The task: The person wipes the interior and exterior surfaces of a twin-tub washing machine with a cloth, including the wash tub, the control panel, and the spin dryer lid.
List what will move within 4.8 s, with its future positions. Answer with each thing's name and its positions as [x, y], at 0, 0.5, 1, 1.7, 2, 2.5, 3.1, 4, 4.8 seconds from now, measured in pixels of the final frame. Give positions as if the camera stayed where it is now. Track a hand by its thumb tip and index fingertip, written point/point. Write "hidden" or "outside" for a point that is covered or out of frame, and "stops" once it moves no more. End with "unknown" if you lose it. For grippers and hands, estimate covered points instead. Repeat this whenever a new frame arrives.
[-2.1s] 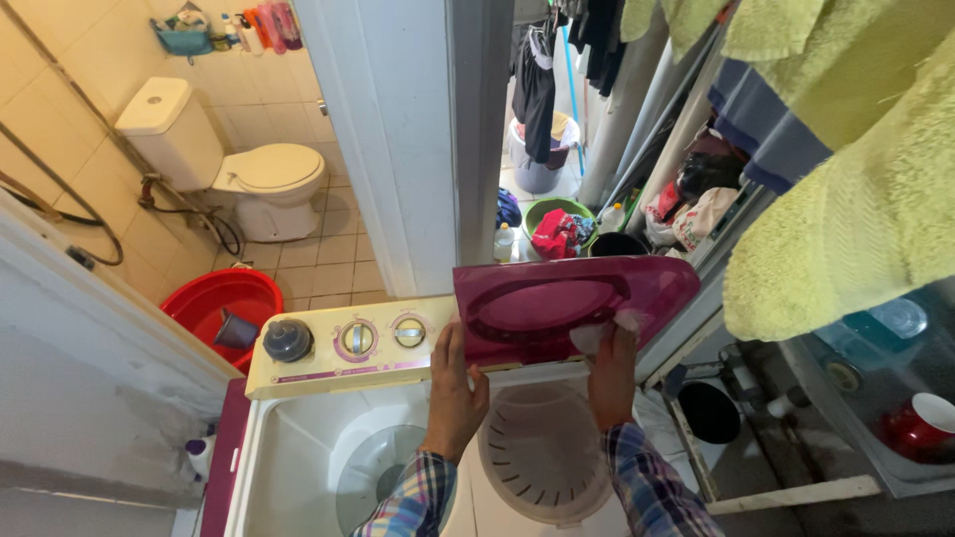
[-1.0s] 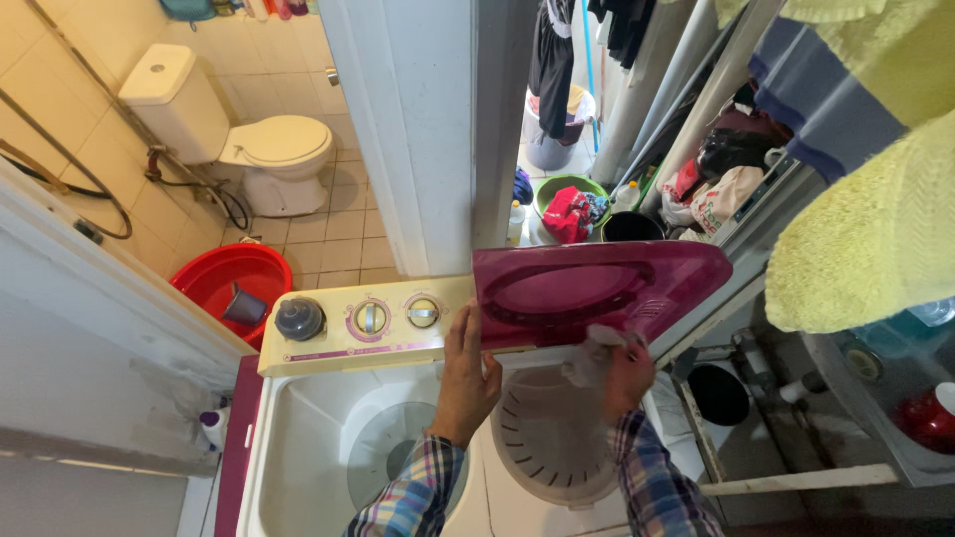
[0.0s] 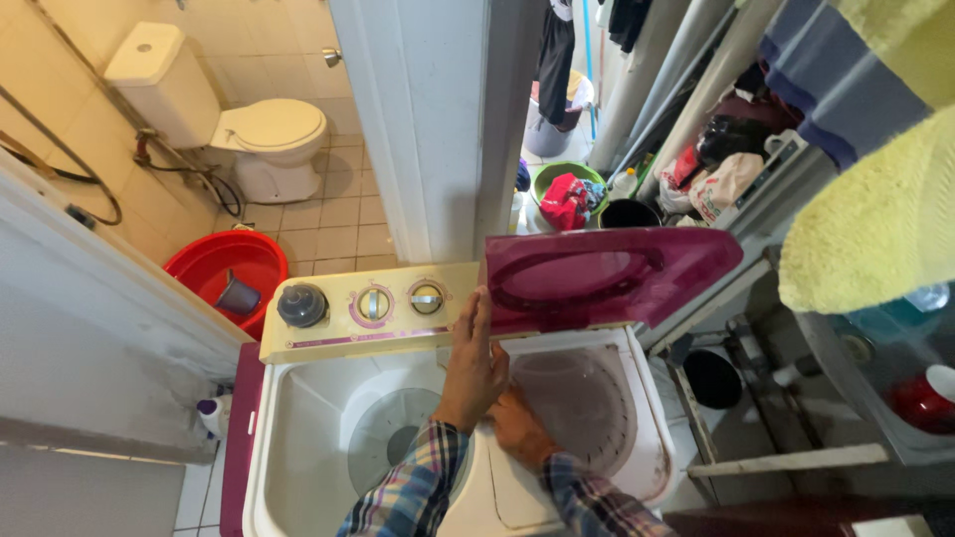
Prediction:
small white cloth: [565, 381] [558, 418] [572, 470] [585, 452] [592, 394] [533, 424] [502, 458] hidden [512, 490]
right hand: [489, 417]/[477, 397] [570, 449]/[562, 423] [586, 503]/[569, 486] [601, 472]/[586, 455] [595, 411]/[585, 388] [552, 451]/[534, 438] [530, 488]/[495, 469] [475, 363]/[478, 336] [537, 519]/[504, 501]

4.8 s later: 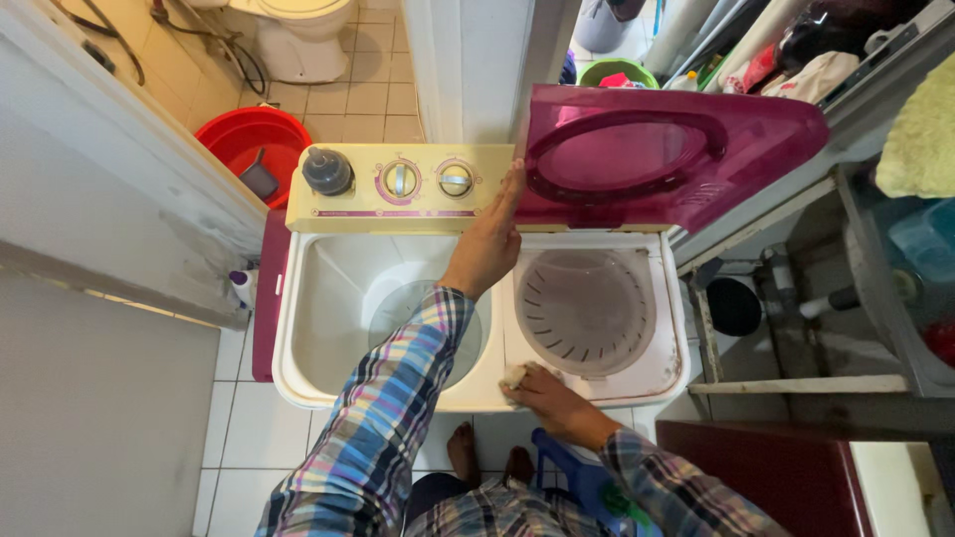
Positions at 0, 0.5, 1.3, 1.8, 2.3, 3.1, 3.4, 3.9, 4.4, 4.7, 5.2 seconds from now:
small white cloth: [515, 379] [506, 336] [512, 380] [585, 341] [636, 334] [644, 333] [649, 305] [652, 312] [664, 248] [582, 251] [531, 245]
magenta spin dryer lid: [662, 158] [662, 159] [659, 157] [649, 158] [640, 159] [643, 156] [645, 158] [647, 162] [657, 162] stops
right hand: [535, 406]/[506, 387] [514, 365]/[495, 347] [534, 388]/[511, 390] [592, 362]/[576, 348] [650, 358]/[631, 341] [660, 374]/[639, 339] [656, 338]/[638, 312] [651, 344]/[642, 317] [643, 265]/[653, 256] [572, 258]/[574, 251] [532, 264]/[523, 247]

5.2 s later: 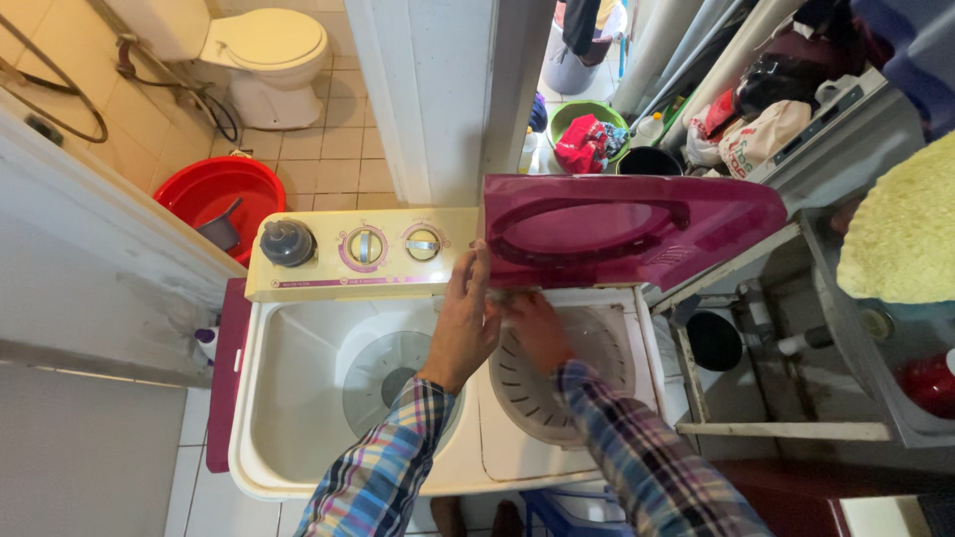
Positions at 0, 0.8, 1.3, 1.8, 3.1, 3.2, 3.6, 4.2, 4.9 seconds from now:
small white cloth: [504, 300] [539, 413] [533, 324] [508, 410] [568, 429] [566, 431] [567, 422] [608, 343] [598, 256]
translucent slotted inner spin lid: [555, 376] [555, 376] [555, 376] [555, 376] [555, 376] [555, 376] [563, 379] [558, 351] [555, 310]
right hand: [507, 319]/[497, 302] [564, 441]/[542, 426] [548, 331]/[540, 313] [520, 430]/[502, 419] [592, 452]/[564, 433] [590, 465]/[565, 435] [590, 465]/[566, 430] [611, 362]/[598, 323] [596, 270]/[608, 246]

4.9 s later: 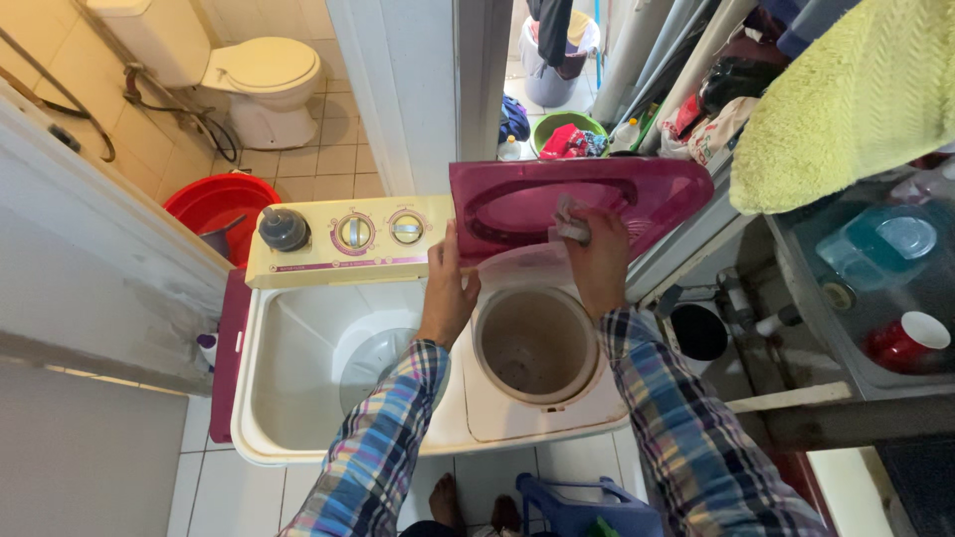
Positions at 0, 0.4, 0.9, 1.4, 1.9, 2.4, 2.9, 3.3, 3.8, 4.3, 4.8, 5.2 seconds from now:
small white cloth: [569, 222] [571, 216] [576, 205] [595, 211] [538, 348] [487, 360] [494, 370] [490, 327] [490, 336] [523, 389] [500, 332] [528, 309]
translucent slotted inner spin lid: [530, 267] [531, 258] [534, 244] [538, 245] [551, 241] [549, 238] stops
magenta spin dryer lid: [575, 206] [579, 202] [580, 193] [581, 194] [590, 193] [595, 189] [599, 184] [605, 195] stops
left hand: [474, 274]/[448, 216] [489, 274]/[450, 229] [481, 256]/[454, 219] [489, 256]/[453, 219] [495, 253]/[457, 218] [493, 258]/[458, 215] [494, 260]/[461, 211] [497, 265]/[462, 216] [494, 265]/[459, 213] stops
right hand: [568, 235]/[577, 213] [569, 225]/[578, 203] [576, 219]/[581, 193] [593, 225]/[603, 198] [554, 342]/[549, 328] [493, 367]/[484, 354] [512, 387]/[495, 364] [488, 326]/[490, 307] [491, 331]/[486, 316] [531, 392]/[518, 382] [501, 318]/[503, 316] [536, 322]/[541, 316]

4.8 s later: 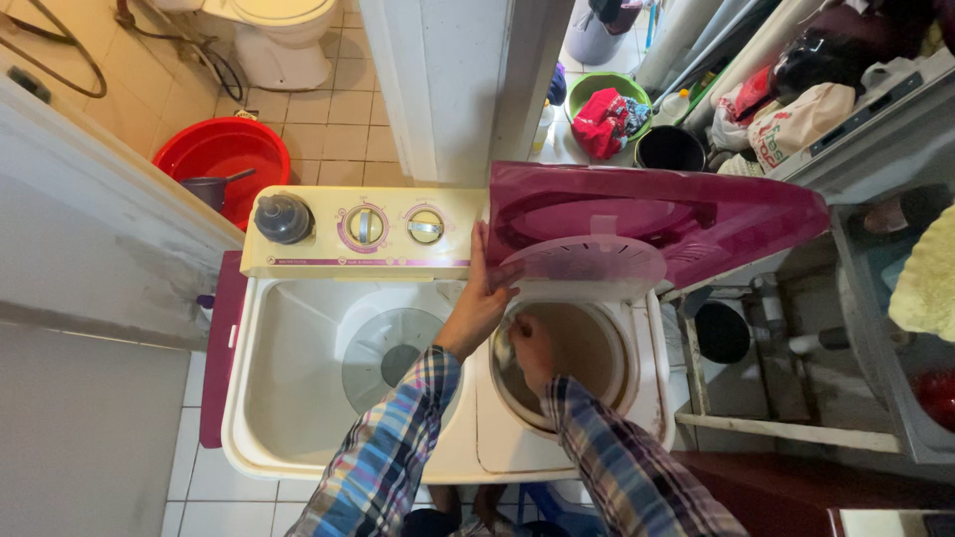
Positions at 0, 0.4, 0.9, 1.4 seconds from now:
small white cloth: [509, 342] [541, 318] [543, 324] [601, 318]
right hand: [511, 328]/[513, 323] [549, 333]/[555, 326] [557, 332]/[559, 312] [592, 350]/[584, 338]

